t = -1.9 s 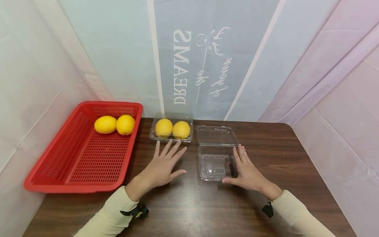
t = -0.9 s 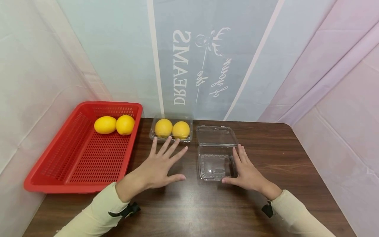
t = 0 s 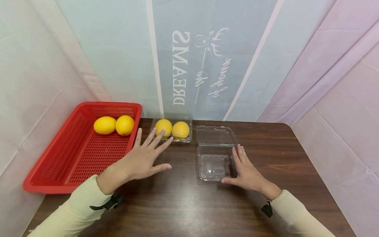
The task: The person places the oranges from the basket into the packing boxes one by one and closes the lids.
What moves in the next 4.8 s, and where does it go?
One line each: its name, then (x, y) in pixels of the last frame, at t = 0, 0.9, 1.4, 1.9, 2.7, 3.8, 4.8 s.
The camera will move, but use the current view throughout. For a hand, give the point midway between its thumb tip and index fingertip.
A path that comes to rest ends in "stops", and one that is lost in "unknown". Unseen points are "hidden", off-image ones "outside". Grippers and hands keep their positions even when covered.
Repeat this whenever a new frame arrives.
left hand: (174, 153) (159, 136) (147, 124) (133, 112) (120, 106) (126, 110) (128, 126)

